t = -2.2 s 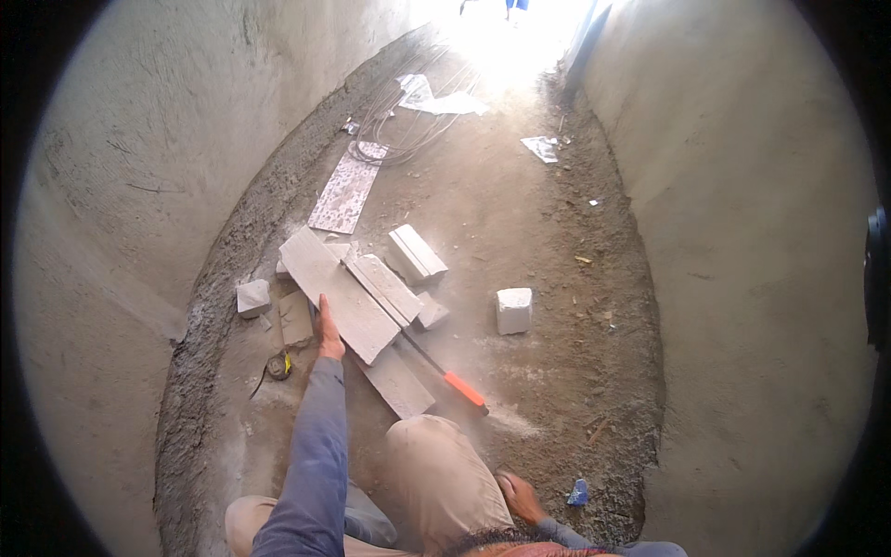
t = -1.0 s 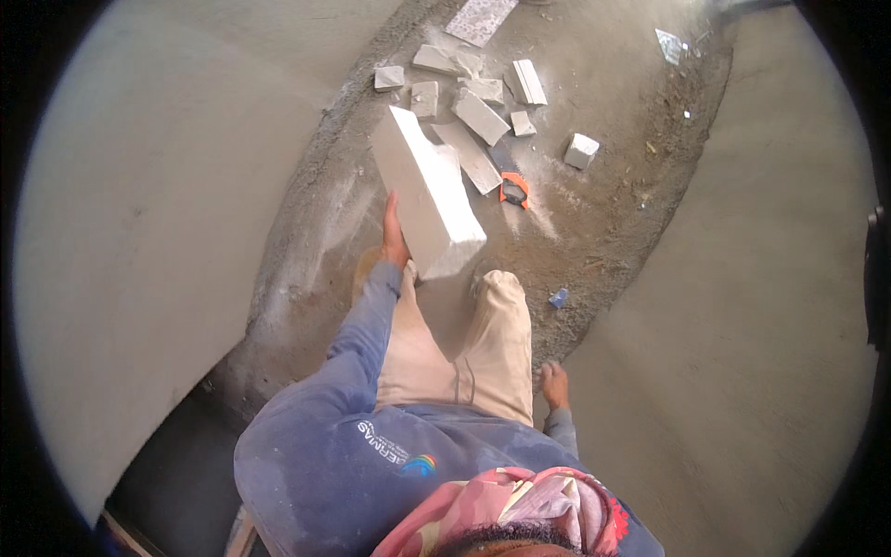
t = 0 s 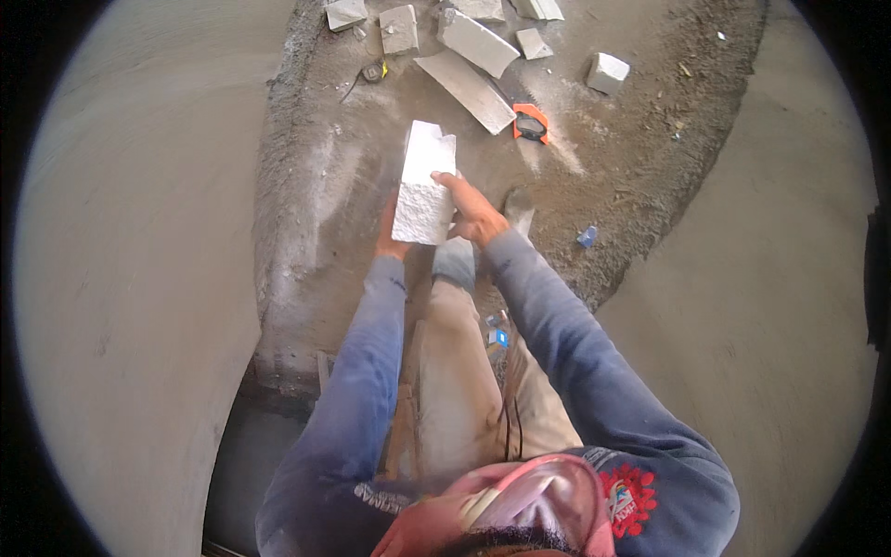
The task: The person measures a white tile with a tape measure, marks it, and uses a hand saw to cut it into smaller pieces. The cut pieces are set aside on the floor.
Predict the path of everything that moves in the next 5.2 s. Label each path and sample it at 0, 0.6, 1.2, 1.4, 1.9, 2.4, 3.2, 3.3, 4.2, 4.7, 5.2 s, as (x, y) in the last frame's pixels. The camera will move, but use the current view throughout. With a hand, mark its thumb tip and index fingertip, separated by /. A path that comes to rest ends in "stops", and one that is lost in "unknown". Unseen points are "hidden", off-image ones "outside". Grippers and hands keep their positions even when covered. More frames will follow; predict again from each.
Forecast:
long white block: (425, 182) (402, 141) (392, 143) (391, 143) (397, 142) (430, 150) (429, 149) (427, 149) (416, 144) (438, 151) (426, 151)
hand saw with orange handle: (523, 107) (523, 107) (525, 108) (532, 112) (552, 216) (494, 192) (493, 166) (502, 177) (492, 175) (476, 147) (484, 172)
left hand: (402, 194)/(414, 182) (367, 146)/(340, 144) (344, 147)/(323, 137) (339, 140)/(321, 137) (370, 144)/(339, 141) (417, 162)/(394, 148) (415, 161)/(394, 145) (413, 164)/(391, 148) (393, 147)/(375, 129) (421, 157)/(405, 134) (409, 156)/(396, 135)
right hand: (433, 172)/(434, 169) (513, 155)/(524, 146) (528, 143)/(529, 133) (533, 151)/(535, 142) (552, 255)/(573, 232) (536, 288)/(545, 250) (516, 241)/(520, 213) (530, 259)/(534, 229) (498, 249)/(506, 224) (480, 214)/(491, 190) (481, 236)/(490, 217)

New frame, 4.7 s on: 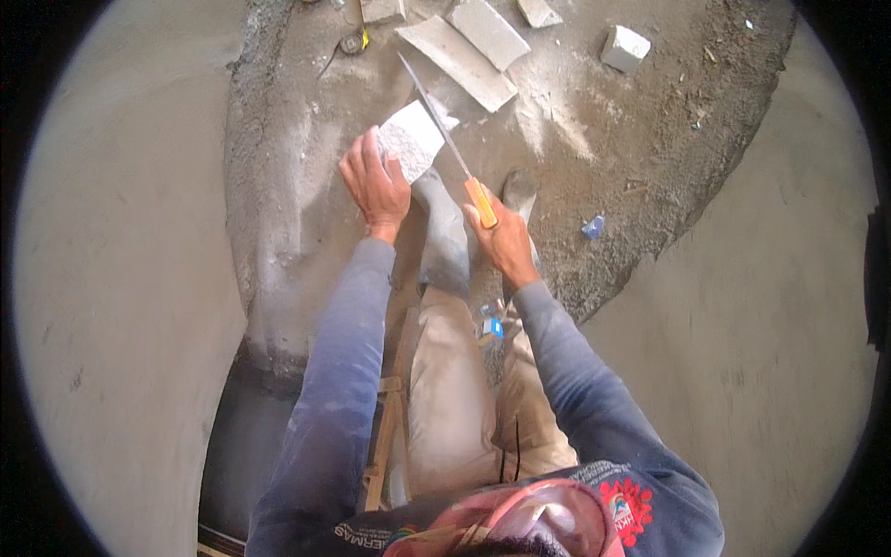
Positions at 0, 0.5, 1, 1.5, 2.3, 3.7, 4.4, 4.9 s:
long white block: (412, 138) (398, 140) (399, 140) (402, 137) (400, 134) (345, 424) (341, 473) (278, 501)
hand saw with orange handle: (451, 145) (472, 198) (493, 209) (492, 168) (527, 223) (570, 327) hidden hidden
left hand: (391, 147)/(371, 121) (377, 148)/(360, 123) (379, 151)/(358, 126) (379, 145)/(360, 119) (375, 141)/(353, 117) (366, 436)/(289, 432) (348, 527)/(343, 493) outside
right hand: (467, 212)/(480, 180) (469, 238)/(480, 213) (478, 262)/(492, 229) (467, 225)/(477, 202) (480, 237)/(492, 216) (571, 255)/(579, 255) (294, 424)/(306, 397) (267, 488)/(276, 483)

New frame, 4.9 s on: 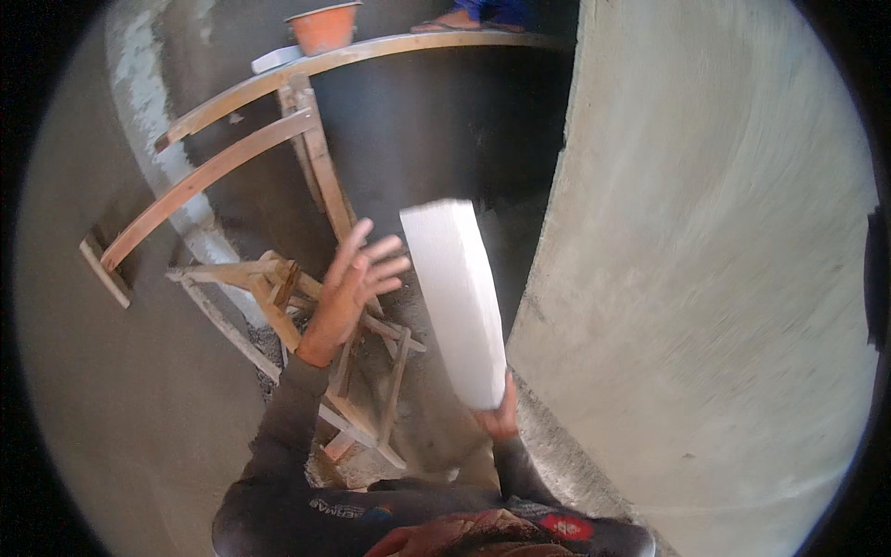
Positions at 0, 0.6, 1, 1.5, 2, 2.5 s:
long white block: (457, 302) (451, 72) (419, 51) outside hidden hidden
left hand: (368, 260)/(368, 226) (272, 285)/(251, 272) (273, 279)/(254, 267) (282, 272)/(261, 262) (268, 261)/(249, 256) (424, 223)/(409, 214)
right hand: (511, 373)/(486, 360) (492, 132)/(464, 121) (450, 80)/(424, 70) (426, 25)/(410, 33) (450, 289)/(451, 278) (490, 314)/(495, 308)

